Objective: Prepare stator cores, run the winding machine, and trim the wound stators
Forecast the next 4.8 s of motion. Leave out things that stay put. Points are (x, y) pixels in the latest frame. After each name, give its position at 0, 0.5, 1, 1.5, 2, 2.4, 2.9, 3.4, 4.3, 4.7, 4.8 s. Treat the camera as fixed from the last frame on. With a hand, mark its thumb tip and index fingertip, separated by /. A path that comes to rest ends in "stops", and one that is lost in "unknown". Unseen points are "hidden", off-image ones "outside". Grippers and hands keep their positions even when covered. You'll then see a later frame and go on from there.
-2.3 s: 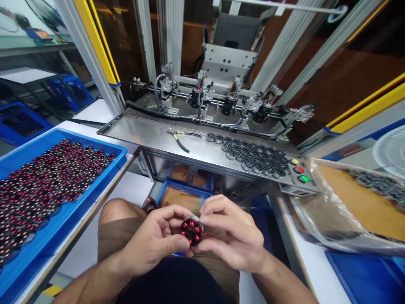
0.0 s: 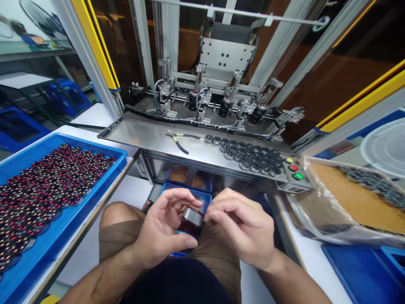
wound stator with red wire: (192, 219) (194, 208) (190, 203) (197, 216) (192, 214) (188, 212) (188, 225) (181, 222) (121, 192) (133, 197) (136, 196)
green and black wire cutters: (178, 139) (178, 139) (178, 139) (178, 139) (178, 139) (178, 139) (178, 139) (178, 139) (179, 139) (193, 138) (200, 146)
left hand: (197, 244)/(187, 199) (196, 222)/(194, 202) (191, 219)/(187, 197) (194, 234)/(192, 195) (194, 228)/(195, 200) (189, 221)/(195, 201) (182, 236)/(193, 214) (177, 228)/(187, 212) (128, 200)/(122, 181) (137, 205)/(134, 183) (140, 205)/(137, 183)
right hand: (212, 211)/(209, 219) (213, 209)/(211, 222) (206, 217)/(195, 230) (196, 228)/(198, 206) (205, 226)/(201, 220) (216, 217)/(214, 220) (208, 217)/(206, 223) (188, 231)/(187, 231) (177, 147)/(179, 134) (193, 136)/(187, 136) (203, 146)/(189, 146)

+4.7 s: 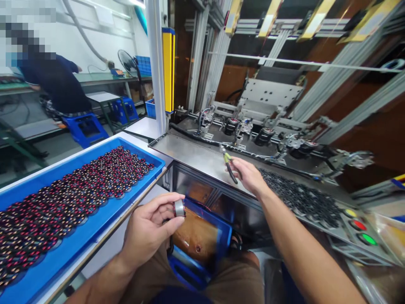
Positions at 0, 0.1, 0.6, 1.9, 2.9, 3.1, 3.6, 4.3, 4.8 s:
wound stator with red wire: (179, 209) (182, 209) (210, 223) (213, 237) (217, 242) (218, 243) (215, 238) (217, 239) (219, 241)
green and black wire cutters: (230, 164) (239, 174) (230, 264) (233, 277) (233, 270) (235, 271) (247, 275) (254, 287) (251, 284)
left hand: (182, 218)/(181, 196) (184, 218)/(183, 197) (210, 233)/(213, 212) (208, 238)/(216, 229) (210, 248)/(220, 238) (212, 250)/(222, 240) (208, 243)/(220, 232) (207, 244)/(223, 238) (206, 244)/(225, 238)
right hand: (232, 162)/(223, 160) (244, 175)/(227, 171) (225, 291)/(223, 242) (229, 296)/(225, 247) (228, 290)/(225, 242) (230, 289)/(226, 244) (243, 302)/(234, 250) outside/(230, 265) outside/(230, 263)

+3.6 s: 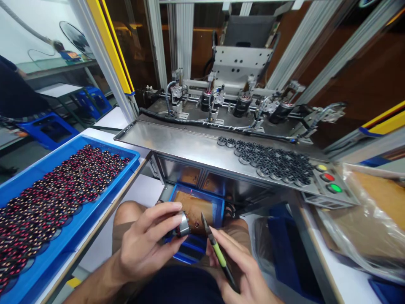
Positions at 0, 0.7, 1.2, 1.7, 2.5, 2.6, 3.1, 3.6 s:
wound stator with red wire: (182, 225) (181, 226) (182, 228) (182, 226) (162, 217) (163, 215) (157, 215) (63, 212)
green and black wire cutters: (218, 252) (213, 270) (211, 268) (218, 255) (225, 247) (224, 246) (211, 178) (204, 138)
left hand: (177, 230)/(182, 219) (174, 232)/(181, 226) (174, 232)/(181, 227) (174, 230)/(182, 226) (154, 226)/(161, 189) (153, 224)/(162, 189) (147, 229)/(154, 194) (73, 214)/(69, 200)
right hand: (220, 273)/(208, 229) outside/(199, 247) outside/(199, 245) (216, 288)/(202, 236) (228, 278)/(214, 233) (227, 278)/(213, 232) unknown

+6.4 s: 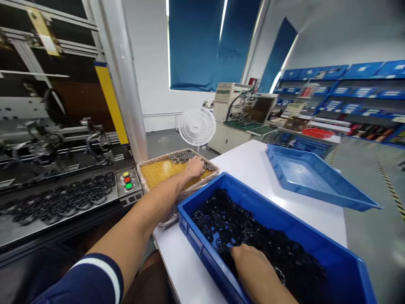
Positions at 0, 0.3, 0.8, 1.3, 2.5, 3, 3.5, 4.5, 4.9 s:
steel stator core: hidden (167, 190) (90, 268) (98, 300) outside outside outside outside outside
black plastic end cap: hidden hidden (201, 252) (120, 300) outside outside outside outside outside
left hand: (208, 169)/(207, 164) (169, 194)/(167, 190) (87, 283)/(107, 251) outside/(117, 270) outside outside outside/(120, 298) outside/(70, 285) outside/(97, 294)

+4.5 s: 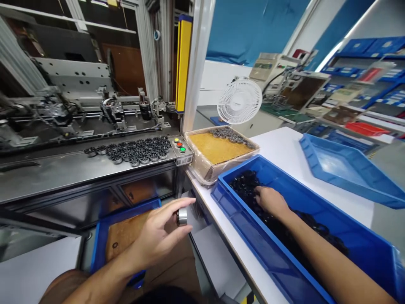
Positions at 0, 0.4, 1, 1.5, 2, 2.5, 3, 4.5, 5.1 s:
steel stator core: (183, 217) (202, 225) (212, 234) (211, 234) (213, 239) (214, 236) (214, 238) hidden hidden
black plastic end cap: (177, 218) (196, 224) (206, 232) (205, 233) (207, 237) (209, 240) (208, 242) hidden hidden
black plastic end cap: hidden (226, 234) (220, 236) (219, 237) (218, 240) (219, 232) (219, 235) hidden hidden
left hand: (188, 227)/(192, 202) (208, 240)/(212, 210) (221, 254)/(221, 219) (222, 257)/(221, 220) (222, 260)/(223, 224) (213, 254)/(219, 219) (215, 248)/(221, 221) (123, 140)/(122, 122) (253, 150)/(255, 145)
right hand: (253, 193)/(253, 192) (230, 230)/(224, 226) (228, 245)/(222, 227) (225, 246)/(220, 228) (224, 251)/(218, 232) (218, 242)/(212, 219) (215, 240)/(215, 218) (259, 221)/(250, 215) (269, 223)/(259, 223)

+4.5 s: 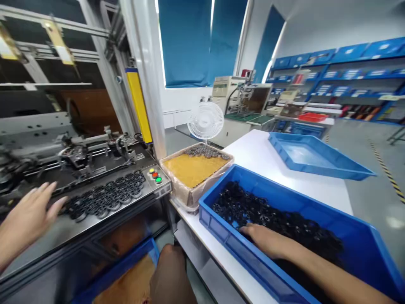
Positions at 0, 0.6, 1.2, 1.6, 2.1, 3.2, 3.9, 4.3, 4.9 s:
steel stator core: hidden hidden (227, 165) (172, 246) (176, 291) (174, 294) (172, 292) (175, 284) (155, 271)
black plastic end cap: hidden hidden hidden (211, 246) (189, 299) (179, 297) (179, 303) (179, 294) (148, 278)
left hand: (80, 190)/(80, 169) (226, 162)/(227, 156) (230, 171)/(227, 169) (183, 265)/(179, 233) outside/(184, 270) outside/(180, 273) outside/(184, 266) (177, 290)/(188, 264) (166, 284)/(167, 250)
right hand: (250, 238)/(241, 233) (260, 237)/(252, 239) (248, 226)/(242, 227) (213, 251)/(216, 252) outside outside/(176, 283) outside/(177, 292) (177, 297)/(175, 254) (219, 207)/(223, 209)

